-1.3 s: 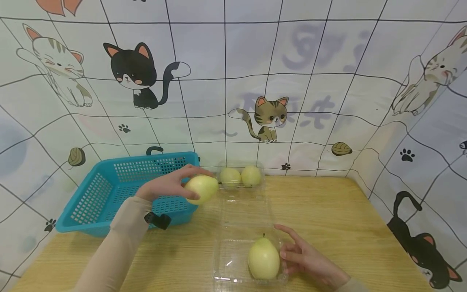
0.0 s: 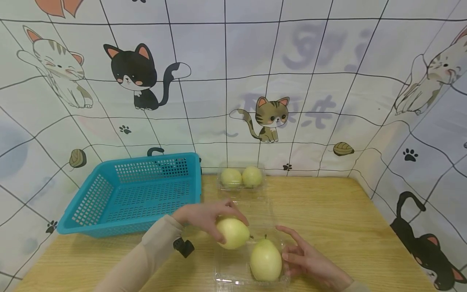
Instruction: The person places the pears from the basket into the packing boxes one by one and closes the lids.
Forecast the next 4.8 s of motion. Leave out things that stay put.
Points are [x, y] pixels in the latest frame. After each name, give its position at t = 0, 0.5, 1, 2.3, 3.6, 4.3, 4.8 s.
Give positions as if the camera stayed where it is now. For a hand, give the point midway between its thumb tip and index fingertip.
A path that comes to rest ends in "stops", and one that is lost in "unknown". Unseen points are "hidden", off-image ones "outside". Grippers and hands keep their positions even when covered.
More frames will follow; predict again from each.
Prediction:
yellow pear: [233, 233] [235, 254] [235, 262] [235, 260] [234, 264] stops
left hand: [238, 235] [241, 256] [239, 264] [244, 263] [230, 219] [221, 213] [223, 215]
right hand: [283, 241] [283, 242] [284, 242] [283, 241] [284, 239] [287, 227] [284, 217]

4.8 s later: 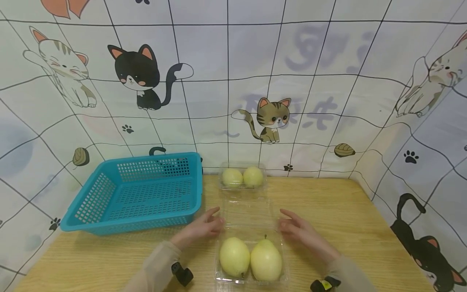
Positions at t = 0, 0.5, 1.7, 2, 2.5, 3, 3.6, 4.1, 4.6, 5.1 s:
clear plastic clamshell box: [250, 253] [250, 252] [251, 254] [251, 252] [251, 251] [251, 251] [251, 255] [251, 258] [252, 264] [251, 266]
left hand: [224, 215] [224, 215] [225, 217] [226, 216] [226, 214] [222, 214] [217, 221] [214, 230] [210, 238] [210, 245]
right hand: [284, 217] [278, 215] [280, 219] [280, 217] [281, 215] [284, 215] [287, 221] [291, 234] [295, 247] [295, 253]

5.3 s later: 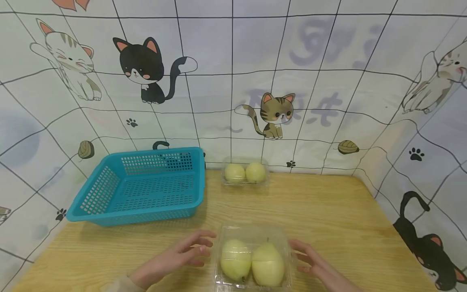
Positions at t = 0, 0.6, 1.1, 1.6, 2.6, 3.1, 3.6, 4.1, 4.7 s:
yellow pear: [236, 260] [236, 260] [236, 256] [237, 242] [238, 224] [238, 216] [238, 216] [238, 216] hidden
clear plastic clamshell box: [252, 259] [252, 259] [252, 257] [252, 241] [251, 223] [251, 215] [251, 215] [251, 215] hidden
yellow pear: [268, 264] [268, 264] [268, 260] [267, 244] [265, 228] [264, 219] [264, 217] [264, 218] hidden
left hand: [212, 243] [215, 252] [217, 252] [223, 242] [226, 222] [227, 215] stops
right hand: [296, 255] [294, 258] [291, 258] [288, 244] [283, 225] [282, 216] stops

